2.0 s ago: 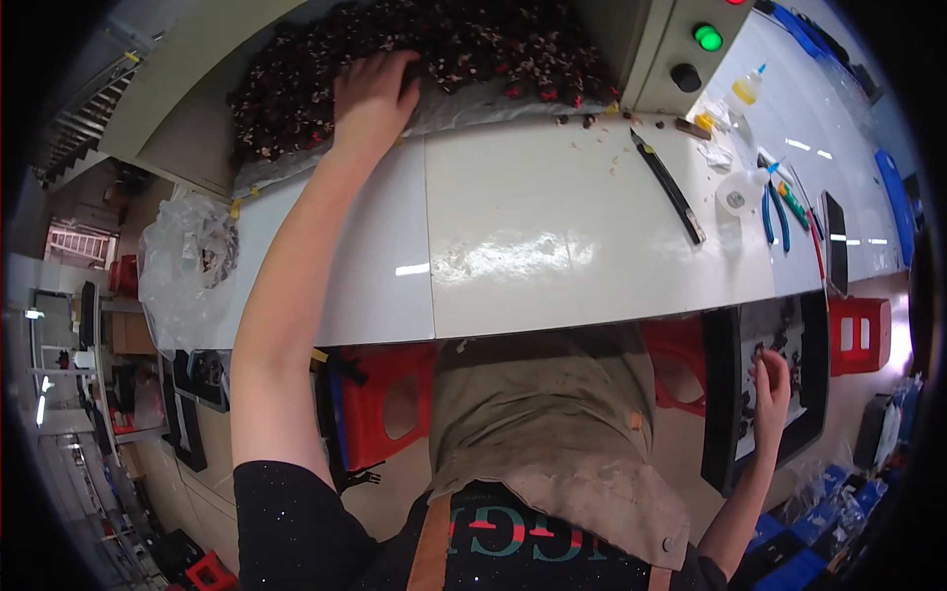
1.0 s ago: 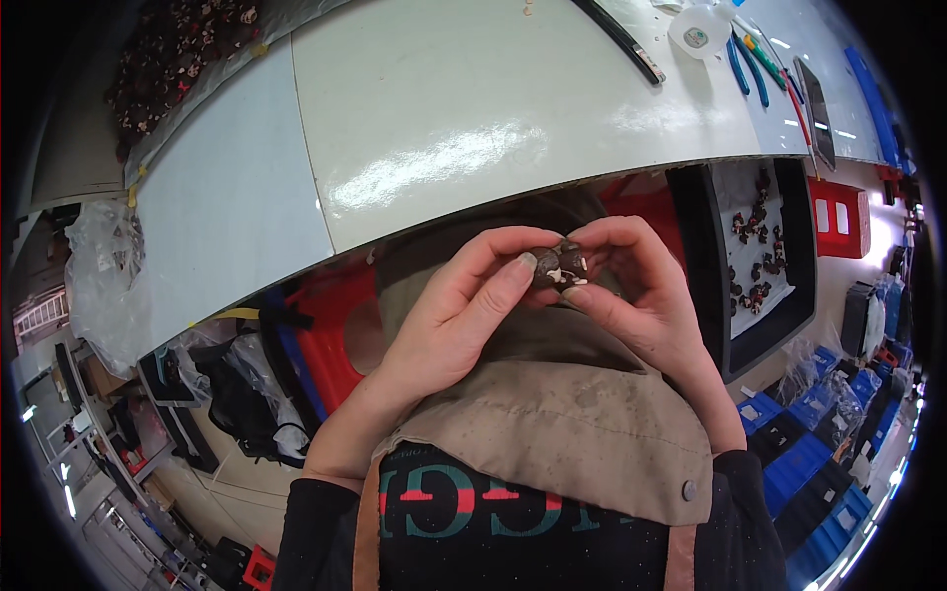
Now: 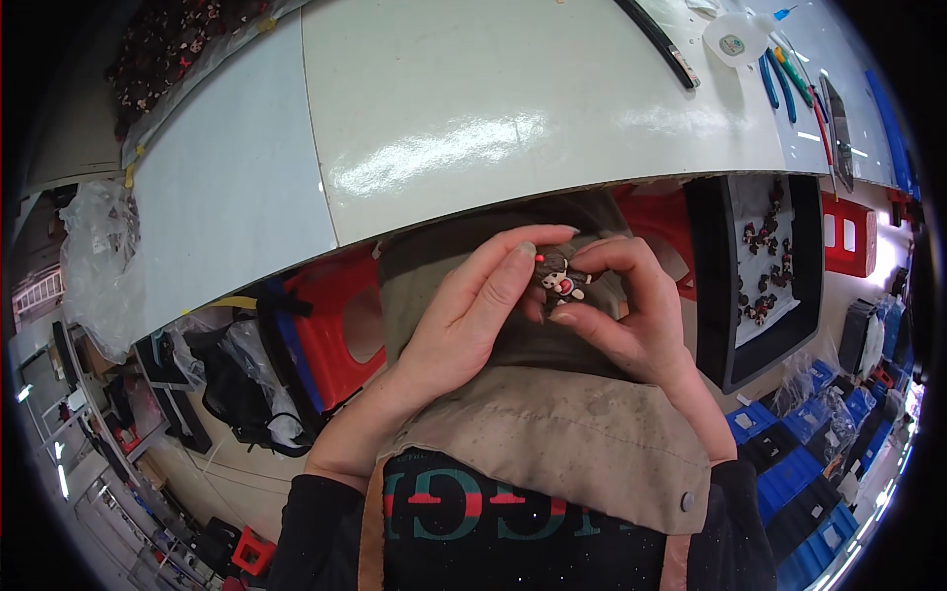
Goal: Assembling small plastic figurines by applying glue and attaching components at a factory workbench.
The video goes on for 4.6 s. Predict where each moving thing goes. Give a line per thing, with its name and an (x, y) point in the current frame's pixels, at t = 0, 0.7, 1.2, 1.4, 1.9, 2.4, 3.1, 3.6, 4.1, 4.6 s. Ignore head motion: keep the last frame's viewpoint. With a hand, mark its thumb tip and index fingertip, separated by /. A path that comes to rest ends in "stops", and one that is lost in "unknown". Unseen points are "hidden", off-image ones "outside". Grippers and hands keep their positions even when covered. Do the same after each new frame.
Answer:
small brown doll figurine with red bow: (559, 278) (556, 282) (559, 278) (557, 281) (558, 287) (554, 288) (545, 283) (563, 282) (564, 288) (572, 310)
left hand: (529, 250)/(566, 239) (535, 268)/(554, 236) (534, 291)/(552, 237) (535, 296)/(552, 242) (533, 299)/(551, 254) (533, 302)/(549, 255) (533, 281)/(561, 237) (560, 310)/(561, 242) (562, 319)/(567, 248) (576, 341)/(582, 277)
right hand: (555, 317)/(580, 264) (552, 327)/(574, 274) (554, 319)/(577, 280) (555, 323)/(578, 286) (560, 317)/(579, 289) (557, 317)/(577, 289) (557, 318)/(578, 280) (569, 310)/(567, 245) (582, 308)/(568, 252) (582, 310)/(566, 278)

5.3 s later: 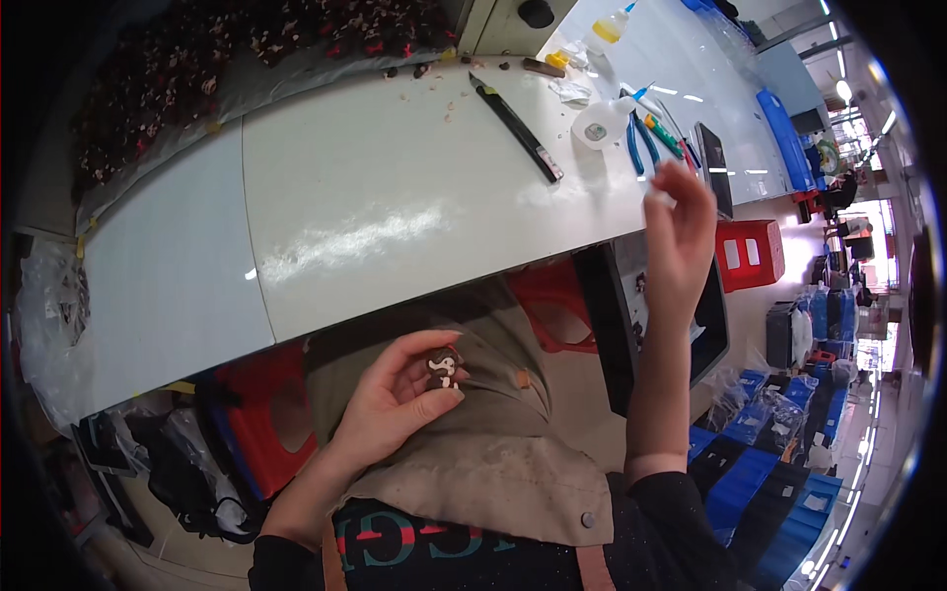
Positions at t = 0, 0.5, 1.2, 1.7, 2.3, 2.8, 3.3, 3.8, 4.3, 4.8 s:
small brown doll figurine with red bow: (442, 368) (436, 358) (440, 365) (443, 368) (439, 370) (442, 370) (451, 364) (450, 353) (459, 368) (470, 361)
white glue bottle with blue nozzle: (601, 126) (621, 124) (574, 352) (547, 366) (532, 368) (530, 368) (556, 352) (583, 335) (608, 117) (598, 154)
left hand: (456, 401)/(452, 333) (456, 388)/(451, 320) (423, 359)/(453, 326) (428, 358)/(454, 333) (424, 356)/(449, 335) (429, 358)/(453, 335) (455, 382)/(463, 332) (452, 371)/(460, 323) (444, 368)/(465, 331) (446, 352)/(468, 314)
right hand: (644, 199)/(664, 162) (602, 129)/(609, 121) (558, 383)/(575, 336) (540, 396)/(559, 354) (527, 398)/(548, 353) (525, 398)/(548, 354) unknown

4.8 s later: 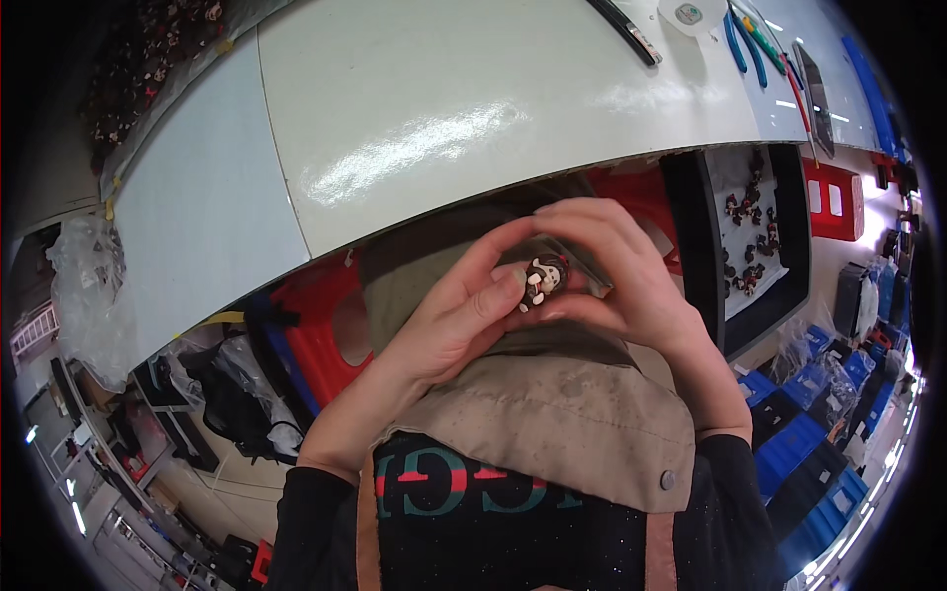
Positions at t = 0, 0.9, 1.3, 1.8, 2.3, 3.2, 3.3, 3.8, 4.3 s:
small brown doll figurine with red bow: (543, 281) (549, 308) (549, 305) (547, 300) (553, 289) (553, 285) (542, 274) (545, 263) (549, 268)
left hand: (512, 271)/(541, 221) (536, 295)/(544, 233) (537, 294)/(538, 226) (535, 288)/(532, 225) (539, 281)/(533, 223) (544, 297)/(534, 219) (525, 277)/(533, 212) (522, 266)/(545, 218) (526, 283)/(545, 223)
right hand: (548, 311)/(546, 222) (560, 327)/(558, 279) (554, 327)/(554, 276) (548, 319)/(552, 277) (565, 315)/(554, 270) (556, 307)/(542, 263) (550, 297)/(540, 246) (569, 277)/(571, 232) (575, 283)/(570, 231)

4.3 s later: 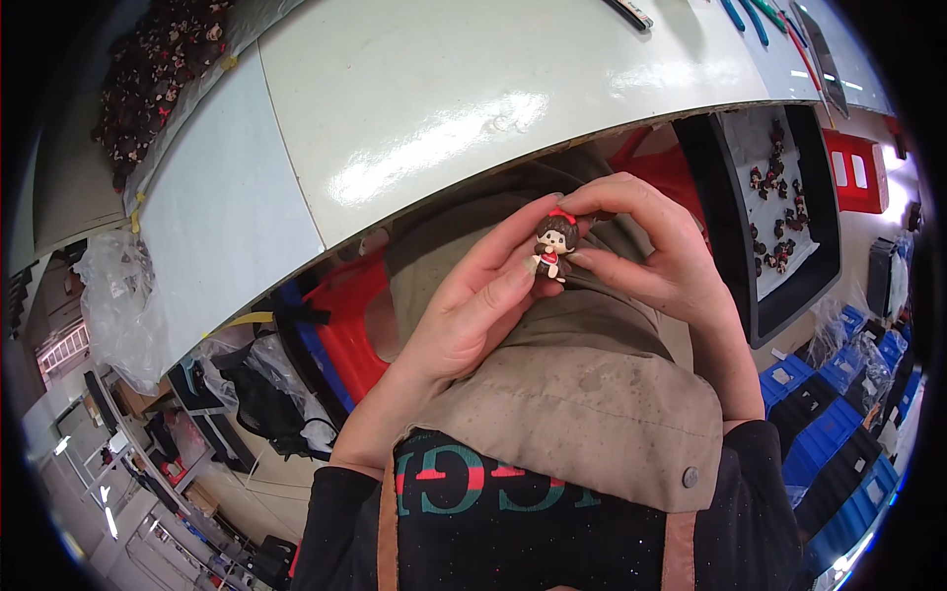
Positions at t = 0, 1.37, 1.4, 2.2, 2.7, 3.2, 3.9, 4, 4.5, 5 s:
small brown doll figurine with red bow: (553, 244) (539, 245) (541, 245) (545, 247) (538, 243) (538, 245) (537, 248) (537, 248) (536, 244) (528, 234)
left hand: (528, 259)/(549, 198) (514, 243)/(543, 199) (513, 244)/(543, 198) (523, 245)/(541, 193) (507, 241)/(538, 191) (516, 245)/(532, 195) (526, 266)/(526, 213) (525, 269)/(527, 220) (518, 252)/(527, 198) (487, 232)/(536, 195)
right hand: (584, 258)/(571, 203) (582, 247)/(577, 217) (583, 245)/(578, 215) (579, 257)/(568, 218) (577, 247)/(562, 210) (575, 247)/(564, 215) (577, 268)/(577, 246) (577, 269)/(576, 247) (581, 266)/(576, 243) (582, 259)/(580, 219)

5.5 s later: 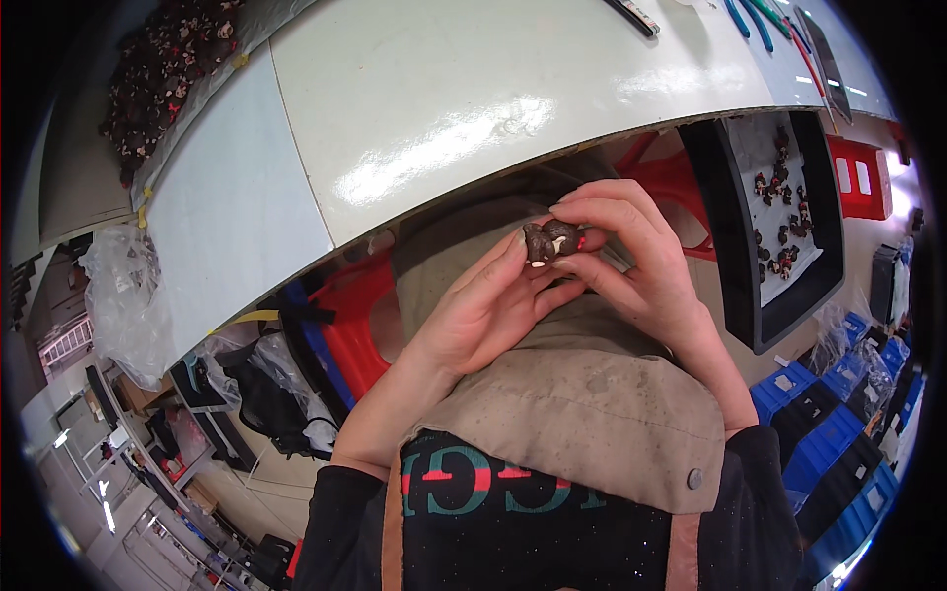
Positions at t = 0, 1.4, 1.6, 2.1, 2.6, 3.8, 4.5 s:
small brown doll figurine with red bow: (552, 241) (559, 243) (561, 238) (755, 180) (770, 198) hidden hidden
left hand: (511, 232)/(565, 214) (508, 234)/(576, 228) (515, 232)/(577, 225) (507, 246)/(544, 193) outside (533, 249)/(548, 189) (529, 248)/(547, 198)
right hand: (570, 264)/(568, 210) (573, 258)/(568, 213) (576, 256)/(570, 209) (766, 185)/(762, 178) (772, 211)/(768, 208) (567, 285)/(589, 244) (563, 293)/(581, 254)

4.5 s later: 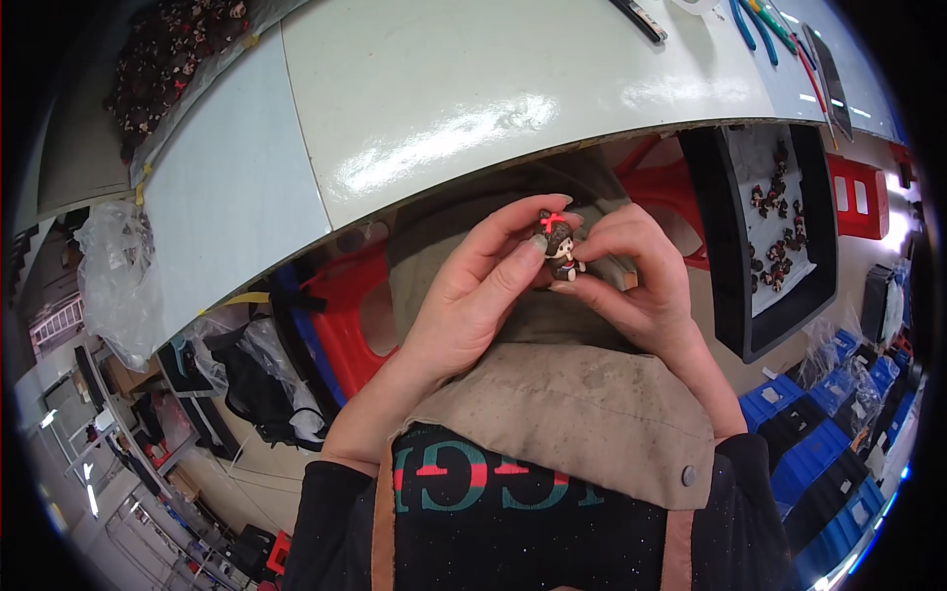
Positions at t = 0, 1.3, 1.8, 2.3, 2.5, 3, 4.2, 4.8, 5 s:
small brown doll figurine with red bow: (559, 247) (556, 237) (561, 239) (555, 241) (554, 241) (549, 243) (543, 236) (542, 232) (541, 229)
left hand: (534, 243)/(553, 197) (530, 238)/(544, 194) (532, 238)/(543, 185) (526, 232)/(538, 180) (524, 231)/(540, 181) (524, 235)/(543, 193) (512, 225)/(531, 185) (508, 220)/(533, 190) (503, 215)/(532, 187)
right hand: (562, 291)/(584, 254) (562, 280)/(587, 238) (556, 283)/(588, 238) (557, 283)/(584, 242) (559, 277)/(582, 243) (560, 276)/(577, 248) (557, 273)/(575, 242) (557, 269)/(575, 237) (556, 266)/(576, 230)

